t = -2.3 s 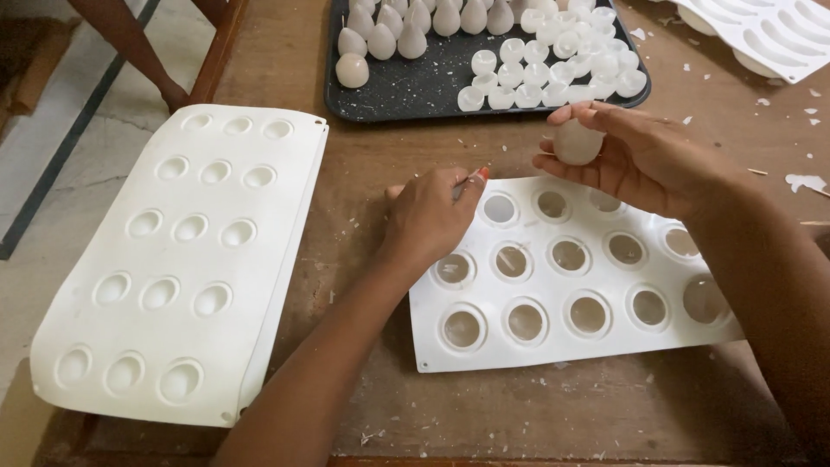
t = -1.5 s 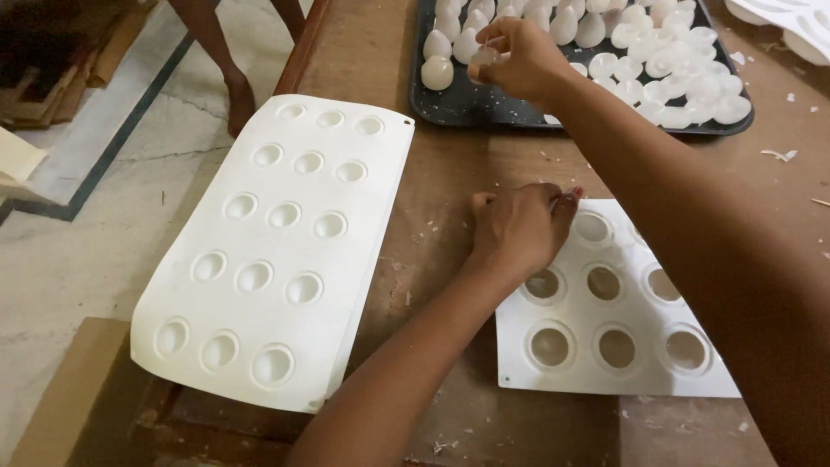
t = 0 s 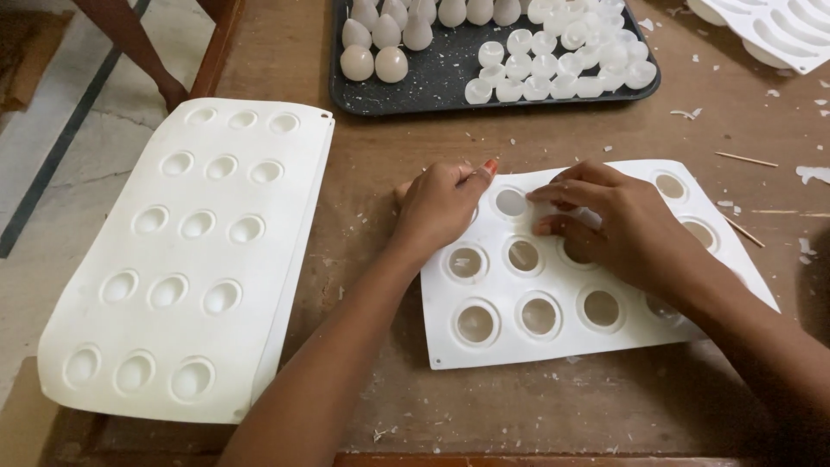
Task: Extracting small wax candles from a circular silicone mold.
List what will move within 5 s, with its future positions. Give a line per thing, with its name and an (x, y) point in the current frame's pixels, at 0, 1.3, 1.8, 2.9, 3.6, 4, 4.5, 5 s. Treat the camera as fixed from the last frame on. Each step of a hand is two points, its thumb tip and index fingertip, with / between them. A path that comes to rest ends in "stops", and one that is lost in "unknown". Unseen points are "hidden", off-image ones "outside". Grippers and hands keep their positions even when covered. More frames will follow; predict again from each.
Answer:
right hand: (551, 230)/(533, 195) (545, 230)/(521, 211) (519, 208)/(511, 187) (525, 216)/(506, 197) (521, 231)/(507, 208) (533, 225)/(519, 209) (541, 231)/(523, 208) (535, 222)/(532, 210)

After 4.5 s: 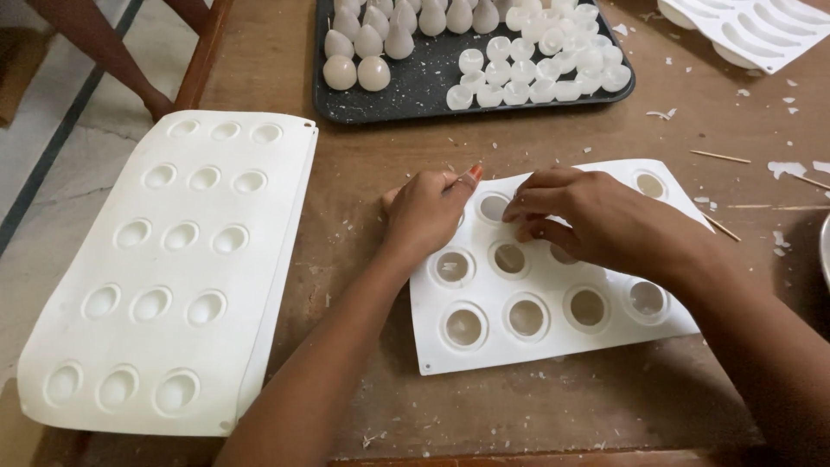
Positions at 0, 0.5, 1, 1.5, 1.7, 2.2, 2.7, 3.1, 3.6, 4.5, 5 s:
left hand: (477, 174)/(461, 212) (477, 174)/(466, 210) (473, 175)/(462, 209) (472, 176)/(461, 212) (472, 176)/(460, 216) (472, 174)/(461, 215) (473, 175)/(460, 213) (471, 179)/(460, 214) (473, 171)/(459, 209) (475, 162)/(461, 180) (492, 165)/(465, 180)
right hand: (524, 234)/(506, 212) (518, 226)/(515, 214) (551, 203)/(538, 199) (537, 221)/(523, 208) (525, 248)/(520, 214) (524, 241)/(515, 229) (516, 250)/(525, 234) (569, 221)/(569, 208) outside (516, 207)/(513, 162) (522, 218)/(522, 161)

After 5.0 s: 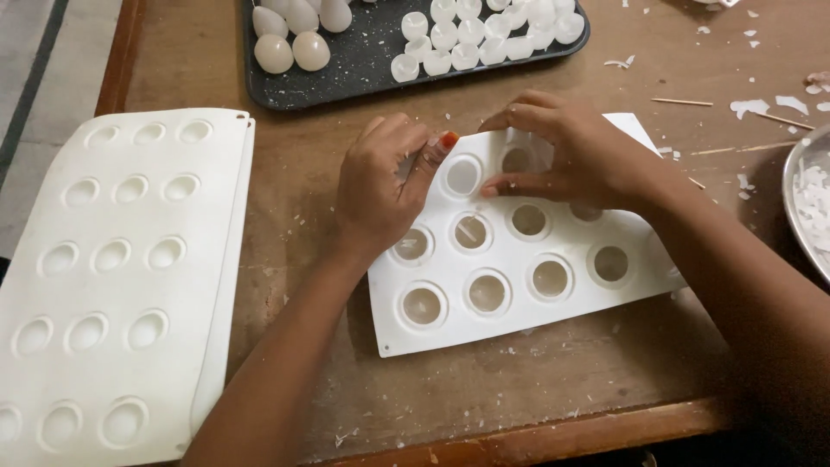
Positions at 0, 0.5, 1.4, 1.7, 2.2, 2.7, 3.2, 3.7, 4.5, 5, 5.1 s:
white silicone mold with round cavities: (529, 233) (517, 236) (514, 255) (513, 252) (510, 253) (510, 252) stops
egg-shaped wax candle: (519, 163) (519, 163) (493, 190) (489, 187) (491, 190) (491, 195) (487, 196) (485, 194) (487, 186) (488, 180) (489, 176)
left hand: (451, 141)/(426, 160) (432, 141)/(420, 138) (469, 194)/(465, 166) (452, 192)/(452, 170) (442, 184)/(459, 168) (439, 185)/(461, 179) (444, 177)/(463, 174) (444, 181)/(464, 174) (438, 185)/(458, 169) (449, 176)/(455, 176) (446, 176)/(454, 170)
right hand: (490, 195)/(486, 133) (512, 199)/(507, 145) (500, 230)/(483, 174) (494, 228)/(496, 187) (509, 221)/(488, 177) (512, 223)/(479, 176) (507, 226)/(481, 177) (503, 225)/(481, 177) (502, 224)/(472, 147) (495, 216)/(477, 156) (497, 211)/(480, 155)

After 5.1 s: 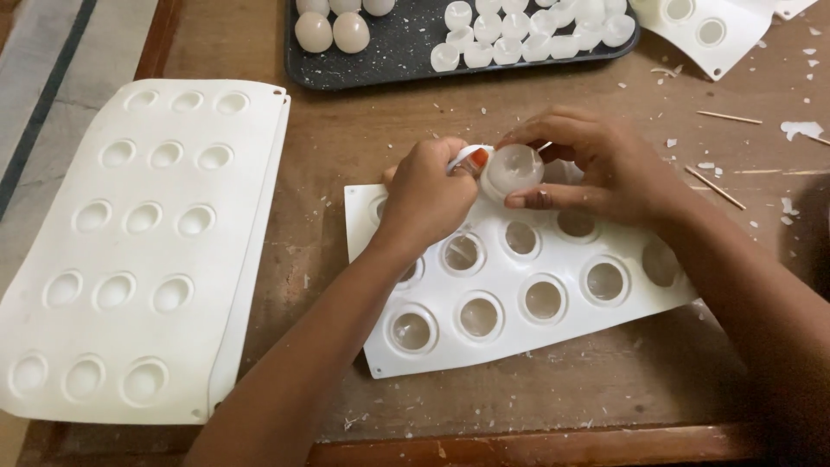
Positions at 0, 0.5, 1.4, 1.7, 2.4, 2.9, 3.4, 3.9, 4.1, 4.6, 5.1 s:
egg-shaped wax candle: (515, 170) (529, 144) (540, 129) (530, 140) (514, 140) (497, 126) (495, 131) (487, 125) (485, 123) (490, 120) (505, 129)
left hand: (470, 169)/(479, 163) (464, 173)/(474, 159) (487, 178)/(468, 152) (484, 175)/(473, 148) (485, 120)/(501, 106) (478, 99)/(502, 106) (479, 109)/(500, 109) (465, 95)/(494, 107) (463, 94)/(494, 104) (477, 113)/(498, 85) (485, 161)/(480, 44)
right hand: (519, 207)/(506, 150) (533, 155)/(523, 131) (515, 164)/(545, 109) (511, 159)/(533, 123) (501, 181)/(527, 105) (505, 178)/(513, 108) (519, 156)/(518, 143) (516, 153)/(520, 133) (519, 148)/(523, 133) (528, 138)/(537, 116) (524, 156)/(511, 101)

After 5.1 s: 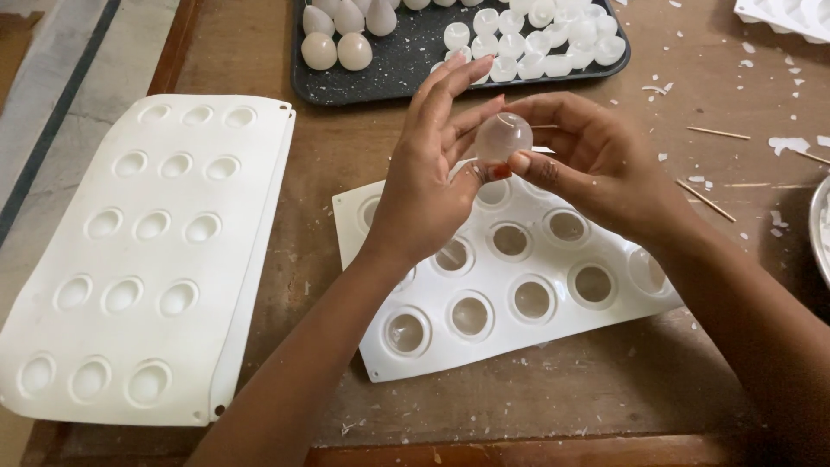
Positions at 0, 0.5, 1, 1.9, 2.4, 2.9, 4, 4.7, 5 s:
egg-shaped wax candle: (503, 140) (515, 131) (512, 122) (522, 131) (524, 126) (493, 166) (506, 146) (508, 145) (526, 143)
left hand: (484, 170)/(479, 60) (501, 166)/(514, 89) (507, 157)/(499, 88) (543, 164)/(502, 122) (525, 162)/(502, 90) (434, 109)/(514, 106) (471, 131)/(507, 114) (499, 150)/(511, 103) (511, 152)/(525, 95)
right hand: (521, 166)/(509, 114) (530, 168)/(527, 109) (533, 155)/(539, 107) (573, 116)/(532, 92) (516, 172)/(523, 92) (508, 211)/(503, 133) (506, 188)/(518, 120) (504, 192)/(513, 108) (516, 182)/(541, 103)

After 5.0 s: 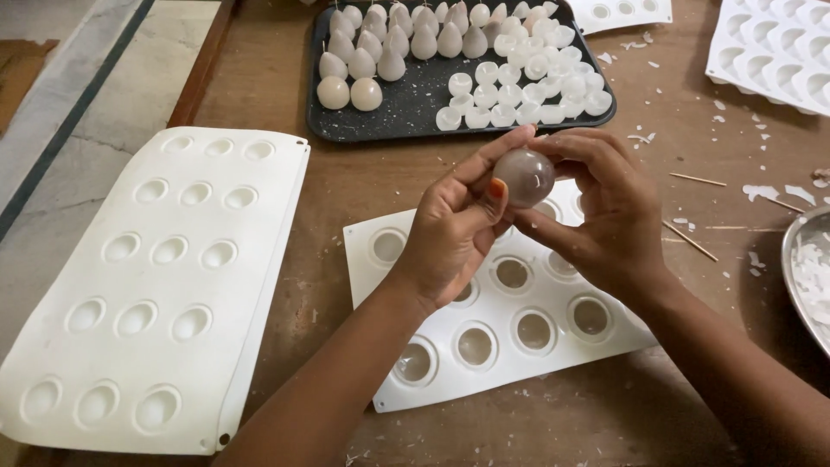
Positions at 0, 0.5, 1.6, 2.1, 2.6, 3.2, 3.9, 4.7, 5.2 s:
white silicone mold with round cavities: (511, 285) (511, 285) (514, 295) (520, 294) (523, 297) (530, 294) (529, 293) (518, 287) (515, 291)
egg-shaped wax candle: (523, 178) (519, 179) (406, 92) (402, 90) (402, 90) (402, 90) (402, 90) hidden hidden
left hand: (509, 186)/(522, 134) (493, 158)/(513, 155) (447, 216)/(439, 223) (431, 209)/(426, 199) (498, 222)/(474, 213) (556, 249)/(527, 203) (538, 221)/(540, 204) (525, 197)/(543, 193) (514, 200)/(539, 196)
right hand: (513, 213)/(537, 142) (504, 215)/(535, 147) (410, 107)/(412, 75) (477, 101)/(478, 79) (587, 214)/(584, 183) (569, 255)/(557, 191) (570, 254)/(552, 219) (577, 251)/(560, 211) (567, 252)/(549, 218)

